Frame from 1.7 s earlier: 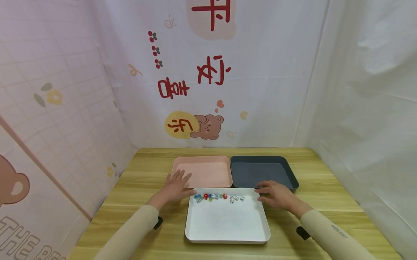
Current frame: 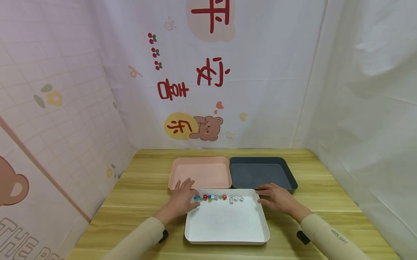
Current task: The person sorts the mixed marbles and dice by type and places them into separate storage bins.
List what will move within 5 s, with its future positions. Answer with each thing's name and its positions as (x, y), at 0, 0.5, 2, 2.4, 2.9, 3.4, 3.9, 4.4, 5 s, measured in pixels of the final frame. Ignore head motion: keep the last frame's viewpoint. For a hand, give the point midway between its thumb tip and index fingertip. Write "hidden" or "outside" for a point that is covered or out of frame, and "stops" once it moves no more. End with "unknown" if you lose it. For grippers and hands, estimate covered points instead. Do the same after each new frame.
small pale die: (198, 201) (198, 201) (198, 198) (195, 189) (194, 176) (198, 170) (202, 172) (204, 174) (207, 169)
left hand: (199, 202) (198, 203) (198, 200) (194, 190) (194, 178) (199, 171) (203, 174) (204, 173) (200, 172)

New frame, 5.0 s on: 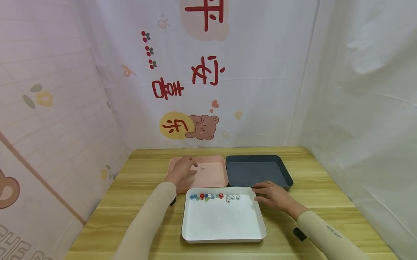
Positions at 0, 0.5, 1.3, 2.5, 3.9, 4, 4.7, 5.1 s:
left hand: (197, 171) (198, 172) (201, 175) (201, 188) (202, 200) (202, 200) (202, 200) (202, 197)

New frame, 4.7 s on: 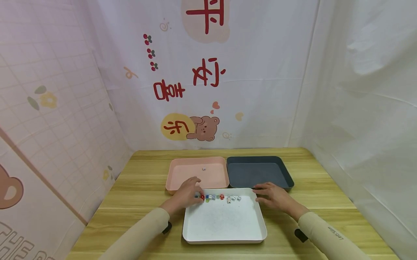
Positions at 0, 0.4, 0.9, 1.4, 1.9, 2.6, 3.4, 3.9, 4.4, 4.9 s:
red die: (203, 197) (202, 194) (201, 188) (202, 190) (201, 183) (197, 174) (202, 173) stops
left hand: (203, 201) (203, 197) (202, 191) (202, 192) (202, 186) (198, 177) (199, 176) (202, 176) (202, 180) (200, 188)

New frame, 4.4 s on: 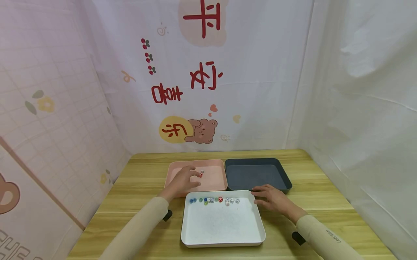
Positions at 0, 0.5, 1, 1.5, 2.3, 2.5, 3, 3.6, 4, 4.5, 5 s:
yellow-green glass marble: (206, 204) (206, 204) (206, 204) (206, 204) (206, 204) (206, 204) (206, 204) (206, 202) (206, 202) (208, 196) (213, 185)
left hand: (201, 182) (198, 191) (194, 195) (193, 198) (199, 204) (203, 205) (206, 205) (206, 205) (206, 204) (208, 199) (214, 188)

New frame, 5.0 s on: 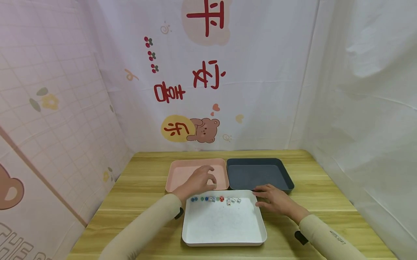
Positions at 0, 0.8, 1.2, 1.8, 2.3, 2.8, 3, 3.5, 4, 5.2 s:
yellow-green glass marble: (215, 184) (226, 174) hidden hidden hidden hidden hidden hidden hidden hidden
left hand: (216, 187) (227, 178) (233, 181) (237, 179) (232, 179) (230, 181) (229, 182) (227, 183) (220, 184) (201, 200)

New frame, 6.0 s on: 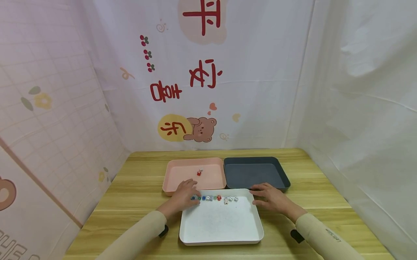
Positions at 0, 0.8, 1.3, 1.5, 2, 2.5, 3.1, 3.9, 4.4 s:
green glass marble: (199, 198) (199, 198) (200, 195) (201, 193) (204, 189) (209, 186) (216, 180) (225, 175) hidden
left hand: (200, 202) (199, 202) (201, 199) (201, 197) (205, 192) (209, 189) (217, 184) (225, 179) (231, 180)

